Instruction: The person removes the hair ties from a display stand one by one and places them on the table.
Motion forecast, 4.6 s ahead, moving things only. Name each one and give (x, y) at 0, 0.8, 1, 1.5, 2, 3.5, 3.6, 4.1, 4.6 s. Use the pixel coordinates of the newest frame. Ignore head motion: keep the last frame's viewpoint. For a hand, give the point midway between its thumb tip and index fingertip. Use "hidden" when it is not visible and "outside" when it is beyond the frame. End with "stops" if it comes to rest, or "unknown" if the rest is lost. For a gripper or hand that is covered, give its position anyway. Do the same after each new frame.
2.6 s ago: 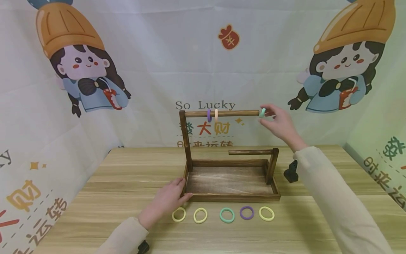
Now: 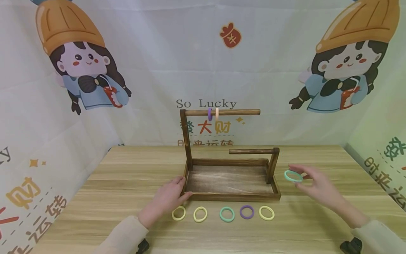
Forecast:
mint green hair tie: (293, 176) (292, 194) (292, 199) (291, 210) stops
right hand: (280, 170) (279, 188) (279, 191) (277, 199) (280, 189) (261, 114) (258, 112) (238, 108) (222, 109)

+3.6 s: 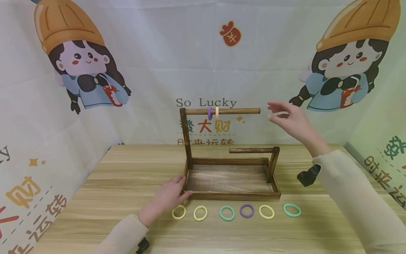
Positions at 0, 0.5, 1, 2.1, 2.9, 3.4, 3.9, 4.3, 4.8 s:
peach hair tie: (217, 111) (217, 111) (217, 111) (217, 112) (221, 112) (230, 112) (233, 112) (242, 111) (254, 112)
right hand: (258, 111) (238, 107) (222, 108) (210, 113) (212, 114) (220, 115) (223, 115) (231, 115) (243, 114)

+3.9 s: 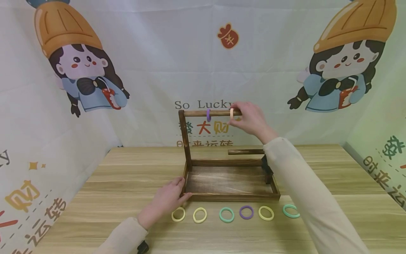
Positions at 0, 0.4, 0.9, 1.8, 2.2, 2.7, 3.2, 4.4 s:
peach hair tie: (232, 114) (241, 112) (253, 113) (272, 119) (281, 125) (286, 135) (291, 142) (307, 172)
right hand: (222, 117) (230, 116) (241, 115) (258, 120) (265, 126) (271, 133) (276, 141) (290, 169)

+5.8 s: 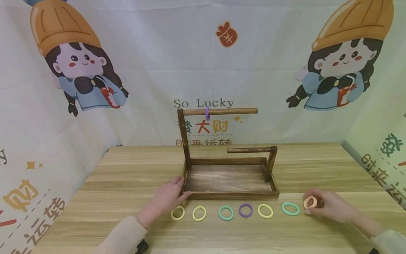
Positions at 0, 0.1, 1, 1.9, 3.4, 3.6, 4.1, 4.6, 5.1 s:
peach hair tie: (310, 202) (311, 203) (318, 190) (314, 207) stops
right hand: (292, 199) (293, 199) (297, 185) (300, 196) (277, 129) (268, 124) (254, 116) (240, 109) (221, 106)

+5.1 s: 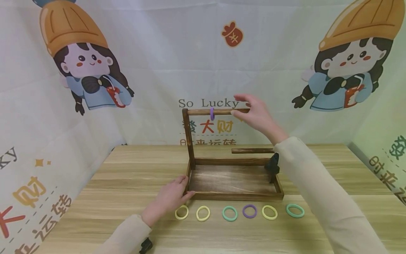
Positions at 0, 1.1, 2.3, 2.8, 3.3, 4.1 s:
purple hair tie: (213, 114) (213, 114) (212, 113) (217, 113) (228, 112) (248, 111)
right hand: (226, 106) (207, 113) (204, 115) (208, 114) (218, 114) (236, 112)

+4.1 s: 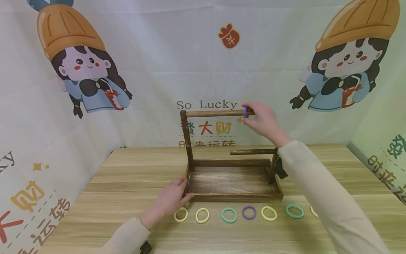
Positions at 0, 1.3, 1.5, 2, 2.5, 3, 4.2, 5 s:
purple hair tie: (246, 112) (271, 117) (275, 120) (283, 134) (294, 150) (307, 165) (336, 192) (337, 202)
right hand: (234, 113) (257, 118) (261, 121) (269, 133) (280, 147) (292, 162) (317, 185) (315, 194)

